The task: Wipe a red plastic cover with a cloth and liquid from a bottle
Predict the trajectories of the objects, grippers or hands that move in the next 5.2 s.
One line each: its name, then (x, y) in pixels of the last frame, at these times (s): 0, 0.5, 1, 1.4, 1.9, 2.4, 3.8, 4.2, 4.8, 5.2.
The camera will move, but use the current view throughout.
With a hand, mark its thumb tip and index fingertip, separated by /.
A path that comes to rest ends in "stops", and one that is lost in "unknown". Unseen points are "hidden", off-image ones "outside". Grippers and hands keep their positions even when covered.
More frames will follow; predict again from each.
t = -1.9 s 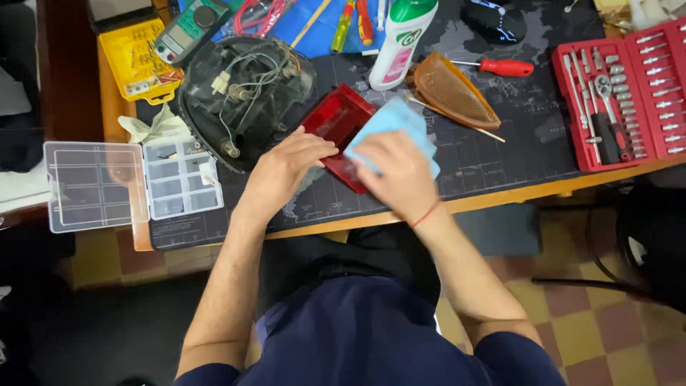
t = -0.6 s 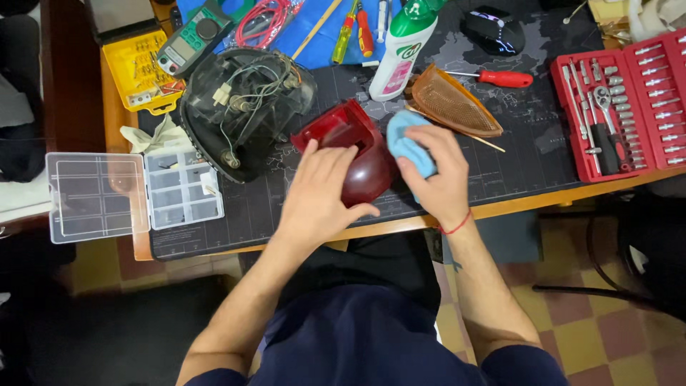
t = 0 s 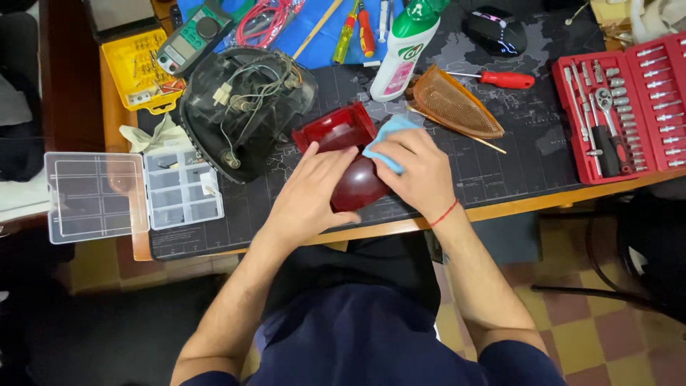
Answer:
light blue cloth: (394, 142) (397, 155) (394, 168) (383, 175) (381, 170) (380, 175) (388, 152) (416, 143) (377, 150) (408, 147)
left hand: (361, 221)/(356, 149) (348, 217)/(346, 142) (351, 220)/(348, 140) (348, 220)/(349, 142) (344, 215)/(349, 141) (341, 213)/(345, 137) (341, 211)/(333, 142) (340, 213)/(332, 141) (340, 221)/(316, 135) (337, 216)/(334, 137)
right hand: (375, 156)/(372, 151) (368, 185)/(362, 177) (370, 205)/(361, 203) (354, 214)/(347, 215) (347, 208)/(338, 211) (340, 211)/(336, 210) (347, 182)/(346, 177) (398, 170)/(396, 169) (332, 171)/(332, 165) (400, 180)/(393, 176)

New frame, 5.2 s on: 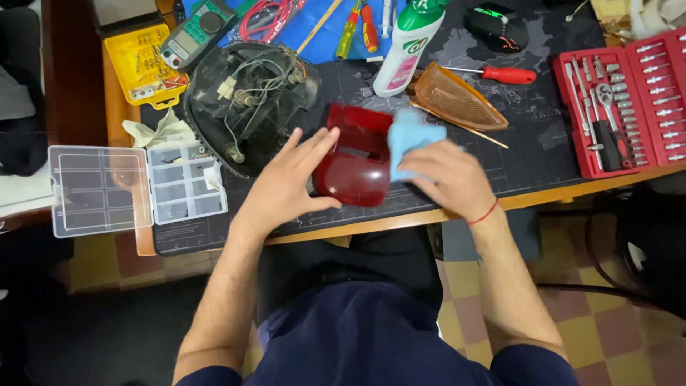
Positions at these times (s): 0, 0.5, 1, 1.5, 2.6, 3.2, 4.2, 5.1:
red plastic taillight cover: (356, 155) (359, 151) (351, 151) (351, 151) (349, 151) (353, 153) (350, 152) (343, 150)
light blue cloth: (412, 142) (393, 174) (410, 135) (409, 144) (392, 148) (440, 152) (412, 177) (414, 133)
left hand: (341, 211)/(339, 131) (347, 210)/(354, 154) (329, 208)/(347, 150) (346, 211)/(348, 149) (346, 209)/(347, 148) (356, 216)/(333, 128) (357, 204)/(329, 126) (355, 201)/(316, 125)
right hand: (403, 174)/(397, 170) (359, 212)/(356, 208) (397, 145)/(397, 132) (398, 147)/(395, 143) (374, 170)/(371, 166) (456, 128)/(457, 120) (425, 140)/(416, 138) (385, 147)/(383, 139)

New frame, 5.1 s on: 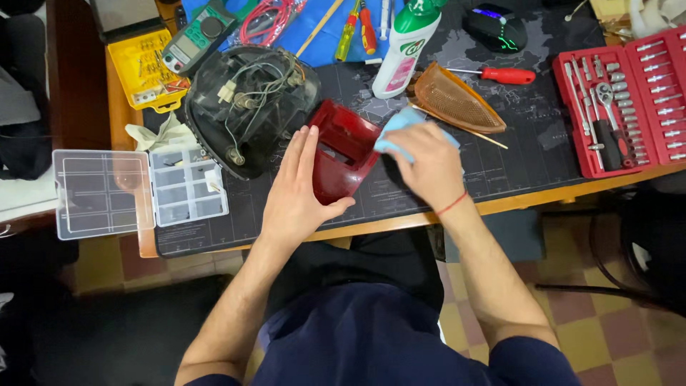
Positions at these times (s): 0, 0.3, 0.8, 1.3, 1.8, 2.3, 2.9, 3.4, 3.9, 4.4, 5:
red plastic taillight cover: (343, 151) (345, 150) (346, 160) (345, 173) (353, 169) (358, 163) (361, 163) (355, 166) (341, 121) (345, 130) (349, 133)
light blue cloth: (413, 134) (383, 166) (448, 143) (368, 131) (377, 122) (423, 122) (397, 116) (444, 158) (451, 134) (380, 146) (382, 118)
left hand: (354, 202)/(315, 127) (353, 201)/(312, 126) (343, 215)/(298, 125) (358, 214)/(303, 139) (359, 213)/(310, 139) (358, 214)/(309, 141) (359, 215)/(315, 139) (330, 144)/(334, 136) (319, 165)/(321, 163) (332, 174)/(335, 165) (325, 163)/(323, 144)
right hand: (384, 149)/(382, 140) (355, 192)/(348, 188) (470, 117)/(468, 111) (331, 151)/(331, 149) (348, 138)/(346, 134) (425, 93)/(426, 86) (393, 127)/(385, 121) (447, 134)/(451, 123) (467, 118)/(474, 108) (369, 139)/(372, 125) (362, 133)/(364, 121)

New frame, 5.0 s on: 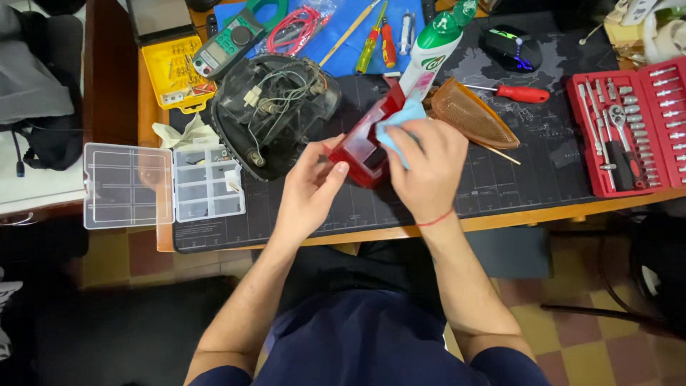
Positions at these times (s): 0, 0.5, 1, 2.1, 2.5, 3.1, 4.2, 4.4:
light blue cloth: (402, 127) (407, 117) (399, 118) (384, 145) (378, 157) (388, 145) (464, 140) (457, 148)
left hand: (344, 166)/(343, 148) (346, 167)/(345, 152) (344, 171)/(340, 157) (336, 166)/(332, 157) (342, 168)/(341, 156) (332, 158)/(334, 145) (318, 148)/(322, 137) (324, 149)/(327, 137)
right hand: (382, 140)/(385, 128) (389, 130)/(377, 125) (392, 135)/(373, 129) (371, 183)/(363, 171) (371, 152)/(366, 144) (391, 171)/(374, 167) (473, 161)/(474, 154) (454, 162)/(463, 156)

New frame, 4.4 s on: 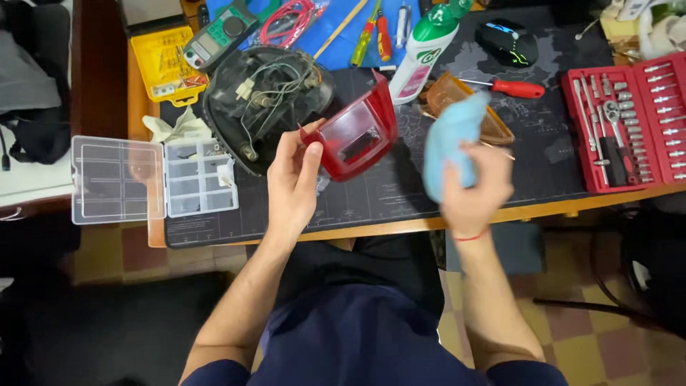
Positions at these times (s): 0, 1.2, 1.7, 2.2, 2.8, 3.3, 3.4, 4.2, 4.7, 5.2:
red plastic taillight cover: (353, 130) (341, 164) (345, 166) (348, 157) (347, 160) (354, 173) (355, 174) (349, 176) (344, 171) (353, 182)
light blue cloth: (452, 145) (377, 127) (384, 128) (426, 167) (431, 143) (388, 135) (391, 141) (386, 140) (430, 162) (382, 147)
left hand: (317, 145)/(321, 133) (312, 139)/(321, 133) (308, 142)/(318, 138) (307, 139)/(314, 137) (309, 142)/(323, 123) (315, 143)/(328, 144) (318, 143)/(329, 146) (318, 136)/(328, 143) (307, 139)/(318, 148) (313, 144)/(325, 154)
right hand: (448, 159)/(458, 153) (364, 156)/(347, 151) (375, 154)/(365, 145) (460, 146)/(457, 137) (433, 139)/(433, 126) (385, 163)/(370, 155) (393, 172)/(377, 167) (380, 170)/(367, 164) (441, 155)/(428, 140) (378, 168)/(370, 165)

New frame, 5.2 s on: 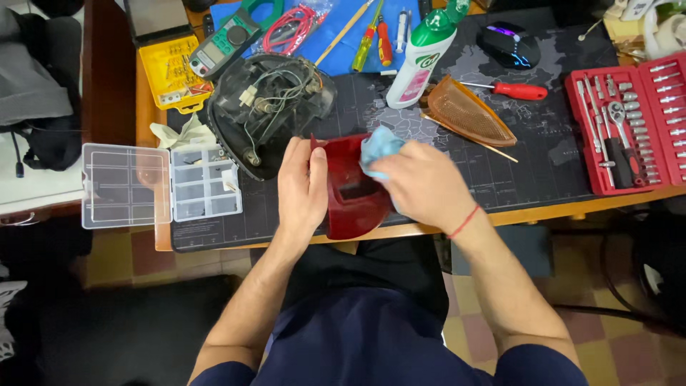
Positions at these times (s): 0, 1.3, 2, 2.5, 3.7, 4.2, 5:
red plastic taillight cover: (355, 187) (365, 118) (370, 115) (361, 151) (341, 125) stops
light blue cloth: (383, 151) (400, 192) (380, 188) (418, 188) (400, 159) stops
left hand: (315, 149)/(327, 159) (311, 157)/(314, 148) (337, 165)/(336, 160) (321, 182)/(326, 156) (332, 168)/(324, 163) (338, 173)/(323, 167) (339, 173)/(325, 168)
right hand: (380, 172)/(372, 169) (426, 137)/(410, 132) (380, 146)/(389, 136) (373, 169)/(378, 148) (358, 177)/(349, 158) (365, 181)/(351, 162) (369, 177)/(360, 157)

